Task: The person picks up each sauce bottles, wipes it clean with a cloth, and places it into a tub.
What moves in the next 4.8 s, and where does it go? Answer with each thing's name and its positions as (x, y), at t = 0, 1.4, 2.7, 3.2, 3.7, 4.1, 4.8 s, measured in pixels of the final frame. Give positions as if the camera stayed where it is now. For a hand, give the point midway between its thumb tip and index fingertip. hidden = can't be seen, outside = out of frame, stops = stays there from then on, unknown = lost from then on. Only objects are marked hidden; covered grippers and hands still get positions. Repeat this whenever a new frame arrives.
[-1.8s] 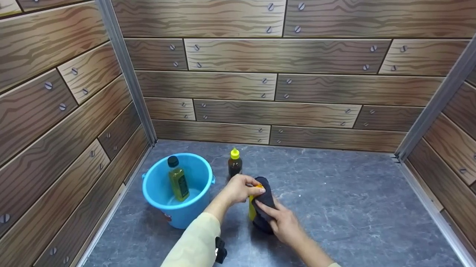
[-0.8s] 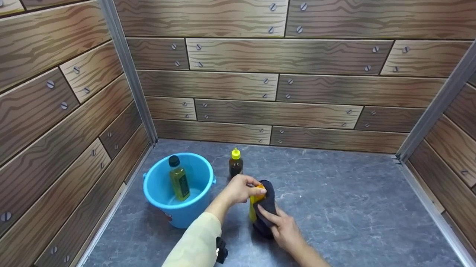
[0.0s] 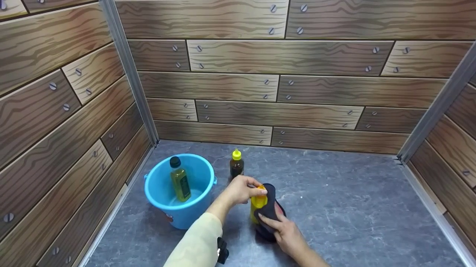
black and pink cloth: (269, 211) (275, 217) (294, 219) (294, 219) (295, 218) (290, 212) (271, 203)
right hand: (272, 223) (274, 230) (293, 226) (294, 226) (296, 226) (293, 221) (277, 214)

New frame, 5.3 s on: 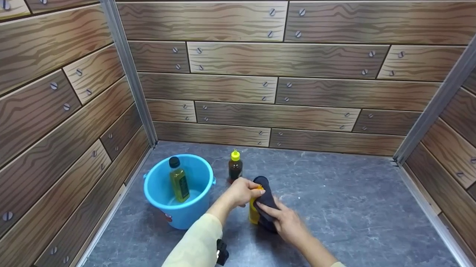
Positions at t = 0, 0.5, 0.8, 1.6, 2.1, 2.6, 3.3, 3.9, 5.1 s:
black and pink cloth: (266, 202) (265, 203) (265, 203) (267, 208) (267, 208) (270, 213) (273, 217) (281, 216) (291, 217)
right hand: (270, 212) (269, 213) (270, 213) (272, 217) (271, 220) (272, 225) (272, 230) (280, 225) (291, 224)

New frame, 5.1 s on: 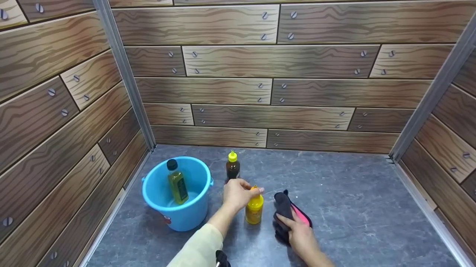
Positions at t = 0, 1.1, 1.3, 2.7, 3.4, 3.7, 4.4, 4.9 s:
black and pink cloth: (289, 216) (270, 204) (268, 203) (264, 204) (266, 207) (266, 208) (268, 212) (273, 218)
right hand: (289, 223) (277, 215) (274, 214) (268, 216) (269, 218) (270, 220) (272, 224) (274, 230)

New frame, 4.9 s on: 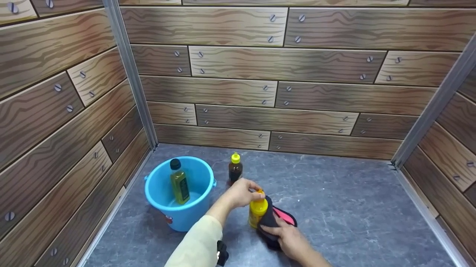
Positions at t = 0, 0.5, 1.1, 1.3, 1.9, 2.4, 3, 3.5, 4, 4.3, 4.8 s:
yellow bottle with orange cap: (257, 210) (258, 210) (260, 210) (260, 210) (260, 206) (243, 181) (210, 162) (195, 167) (197, 179) (199, 183) (201, 187)
black and pink cloth: (274, 221) (293, 221) (312, 220) stops
left hand: (270, 195) (270, 195) (271, 194) (271, 194) (268, 189) (247, 163) (212, 141) (201, 148) (204, 160) (207, 166) (209, 173)
right hand: (276, 233) (288, 230) (304, 225) stops

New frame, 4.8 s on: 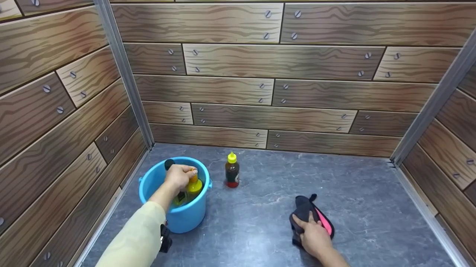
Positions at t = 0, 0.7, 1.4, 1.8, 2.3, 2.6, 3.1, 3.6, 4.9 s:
dark sauce bottle with yellow cap: (232, 171) (232, 171) (232, 171) (232, 171) (232, 171) (238, 169) (240, 174) (248, 187) (253, 209)
left hand: (205, 173) (209, 157) (240, 139) (245, 148) (243, 154) (243, 156) (246, 161) (256, 173) (264, 192)

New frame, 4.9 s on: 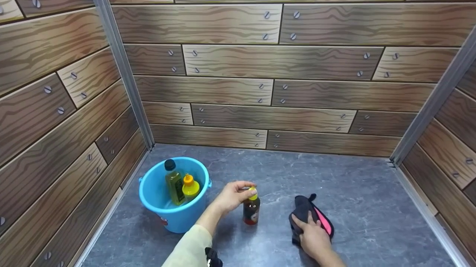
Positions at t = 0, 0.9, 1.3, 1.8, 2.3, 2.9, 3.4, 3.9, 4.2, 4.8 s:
black and pink cloth: (309, 218) (288, 212) (273, 205) (263, 206) (263, 207) (268, 218) (269, 221) (270, 226) (271, 230) (278, 231)
right hand: (301, 226) (294, 217) (276, 206) (266, 201) (264, 203) (269, 219) (270, 225) (268, 240) (272, 243) (283, 241)

